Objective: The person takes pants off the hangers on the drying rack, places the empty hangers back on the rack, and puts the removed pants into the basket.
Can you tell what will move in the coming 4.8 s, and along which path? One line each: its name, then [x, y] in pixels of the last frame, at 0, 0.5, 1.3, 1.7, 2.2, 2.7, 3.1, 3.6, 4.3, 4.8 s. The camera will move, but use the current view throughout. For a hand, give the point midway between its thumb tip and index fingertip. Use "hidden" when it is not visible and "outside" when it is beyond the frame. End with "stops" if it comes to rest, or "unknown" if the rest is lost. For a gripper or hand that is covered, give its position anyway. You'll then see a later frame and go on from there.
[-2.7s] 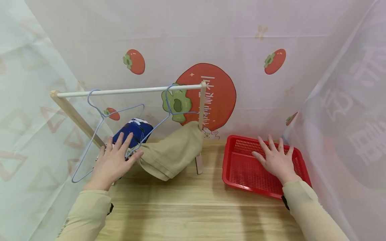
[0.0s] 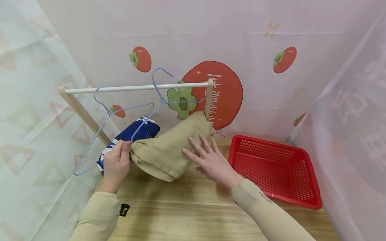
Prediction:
khaki pants: [173, 147] [172, 148] [174, 152] [173, 158] [174, 159] [173, 159] [173, 159] [171, 161] [172, 161] [173, 157]
light blue wire hanger: [165, 105] [154, 105] [150, 114] [152, 120] [151, 122] [146, 121] [147, 121] [146, 121] [150, 122] [150, 122]
left hand: [126, 147] [120, 151] [122, 166] [124, 173] [123, 174] [119, 172] [119, 173] [118, 172] [122, 170] [125, 168]

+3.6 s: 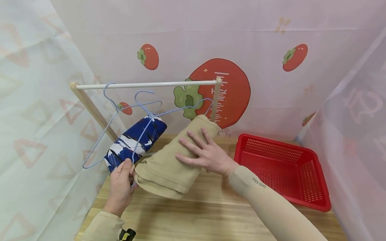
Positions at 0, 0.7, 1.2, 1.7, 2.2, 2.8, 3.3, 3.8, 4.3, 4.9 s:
khaki pants: [177, 158] [178, 158] [179, 154] [188, 146] [216, 157] [229, 158] [240, 158] [250, 153] [264, 146] [292, 152]
light blue wire hanger: [153, 118] [157, 119] [157, 119] [158, 119] [158, 118] [159, 119] [161, 108] [162, 102] [166, 100] [172, 103]
left hand: [125, 167] [129, 166] [132, 164] [132, 163] [130, 164] [131, 166] [133, 154] [135, 147] [137, 143] [141, 142]
right hand: [183, 153] [181, 149] [181, 142] [201, 131] [220, 137] [234, 138] [246, 136] [264, 134] [285, 135] [311, 143]

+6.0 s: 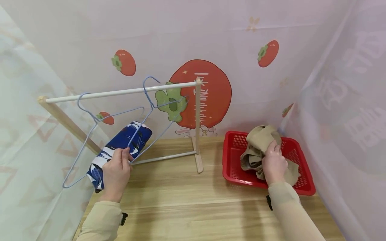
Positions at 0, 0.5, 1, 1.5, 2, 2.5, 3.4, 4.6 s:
khaki pants: [264, 153] [262, 150] [263, 153] [262, 157] [261, 159] [260, 159] [254, 160] [248, 160]
red plastic basket: [267, 163] [267, 163] [267, 163] [267, 163] [267, 163] [267, 163] [260, 165] [254, 164]
right hand: [271, 148] [261, 152] [253, 156] [244, 153] [230, 155] [241, 172] [240, 173] [222, 170]

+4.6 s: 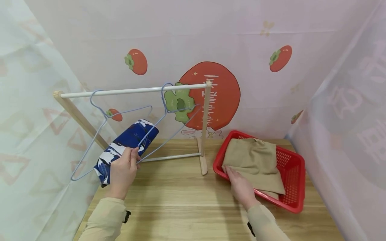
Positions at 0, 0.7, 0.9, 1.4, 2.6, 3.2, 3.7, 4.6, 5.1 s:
left hand: [133, 153] [134, 152] [134, 153] [137, 155] [94, 140] [97, 151] [100, 154] [94, 162] [94, 162]
right hand: [227, 174] [229, 175] [229, 176] [218, 169] [193, 172] [187, 173] [184, 174] [175, 177] [167, 178]

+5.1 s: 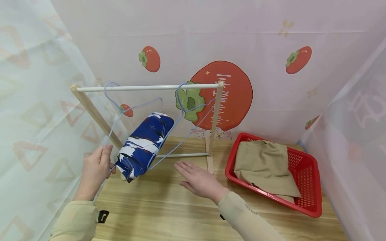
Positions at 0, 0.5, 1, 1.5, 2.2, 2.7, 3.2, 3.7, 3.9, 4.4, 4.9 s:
blue and white patterned pants: [144, 145] [144, 145] [155, 153] [166, 153] [168, 156] [171, 163] [172, 158] [171, 152] [170, 149] [170, 146] [169, 158]
light blue wire hanger: [120, 112] [117, 111] [124, 122] [137, 124] [141, 124] [146, 127] [150, 124] [150, 120] [152, 122] [153, 126] [147, 124]
left hand: [105, 154] [104, 156] [112, 167] [122, 166] [125, 166] [124, 169] [128, 165] [132, 162] [134, 161] [136, 161] [129, 162]
right hand: [174, 176] [170, 176] [171, 162] [134, 169] [155, 180] [164, 160] [166, 155] [166, 147] [166, 146] [169, 142] [163, 151]

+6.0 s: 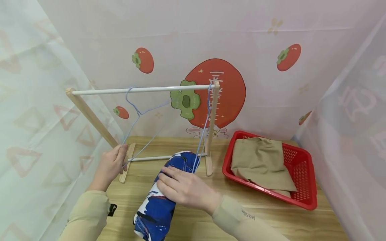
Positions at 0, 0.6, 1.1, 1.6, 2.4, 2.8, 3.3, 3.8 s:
blue and white patterned pants: [165, 196] [178, 205] [197, 196] [204, 185] [208, 175] [213, 168] [221, 160] [237, 150]
left hand: [121, 153] [125, 153] [122, 155] [125, 167] [154, 191] [161, 193] [172, 193] [185, 190]
right hand: [158, 185] [169, 203] [188, 192] [196, 179] [200, 171] [206, 164] [215, 154] [235, 141]

